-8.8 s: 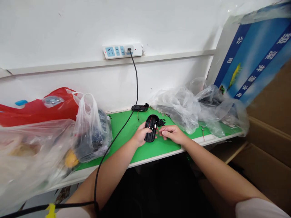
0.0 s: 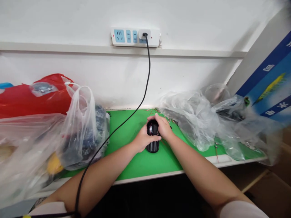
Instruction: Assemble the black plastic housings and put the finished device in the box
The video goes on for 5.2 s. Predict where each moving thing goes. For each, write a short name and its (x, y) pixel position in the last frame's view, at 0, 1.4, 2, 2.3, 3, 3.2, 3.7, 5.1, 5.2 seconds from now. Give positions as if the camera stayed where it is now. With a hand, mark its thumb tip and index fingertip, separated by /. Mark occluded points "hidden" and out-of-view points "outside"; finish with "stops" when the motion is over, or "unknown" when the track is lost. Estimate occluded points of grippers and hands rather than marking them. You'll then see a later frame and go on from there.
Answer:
black plastic housing with wires: (153, 136) (145, 133) stops
small black plastic piece: hidden hidden (155, 124) (158, 123) (155, 120) (154, 122) (152, 124) (150, 128) (150, 128)
left hand: (161, 139)/(156, 123) (151, 128)/(150, 126) (150, 129)/(150, 126) (149, 128)/(148, 125) (148, 126)/(146, 123) (148, 127)/(145, 123) (148, 127)/(145, 123) stops
right hand: (156, 113)/(148, 119) (154, 131)/(157, 132) (156, 123)/(157, 123) (160, 124)/(157, 119) (158, 122)/(156, 118) (157, 121)/(154, 122) (154, 125)/(152, 123) (151, 128)/(152, 127) (151, 128)/(151, 128)

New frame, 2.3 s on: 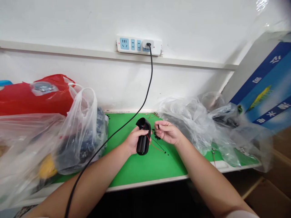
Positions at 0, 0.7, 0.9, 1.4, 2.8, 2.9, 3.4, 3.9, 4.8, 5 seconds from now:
black plastic housing with wires: (143, 136) (142, 135) (142, 135) (143, 135) (144, 135) (143, 135) (143, 135) (144, 136) (153, 139) (155, 137)
small black plastic piece: (158, 127) (155, 124) (154, 126) (152, 128) (149, 132) (149, 132) hidden hidden hidden hidden
left hand: (149, 132)/(148, 129) (148, 130)/(146, 127) (148, 130)/(144, 127) (148, 131)/(144, 126) (150, 132)/(145, 124) (149, 131)/(145, 125) (147, 131)/(143, 122) (148, 133)/(145, 123) (159, 143)/(159, 137) (160, 146)/(158, 143)
right hand: (160, 128)/(157, 123) (158, 126)/(156, 122) (157, 125)/(153, 126) (154, 129)/(152, 127) (151, 132)/(151, 131) (150, 132)/(151, 132) (148, 134)/(148, 141) (148, 137)/(148, 142) (158, 121)/(150, 120) (158, 121)/(150, 123)

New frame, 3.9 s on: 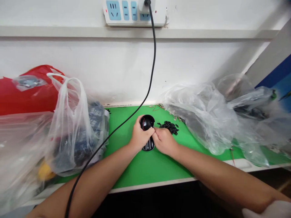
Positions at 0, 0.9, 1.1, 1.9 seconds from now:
black plastic housing with wires: (147, 132) (157, 136) (160, 134) (162, 133)
left hand: (152, 128)/(148, 118) (166, 142)/(164, 134) (166, 144)/(164, 140) (169, 146)/(164, 133)
right hand: (152, 133)/(152, 139) (164, 115)/(154, 114) (163, 115)/(154, 117) (171, 113)/(157, 116)

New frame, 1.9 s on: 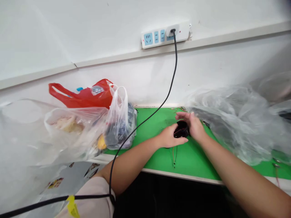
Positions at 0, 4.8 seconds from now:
left hand: (187, 142)/(184, 131) (146, 203)/(146, 201)

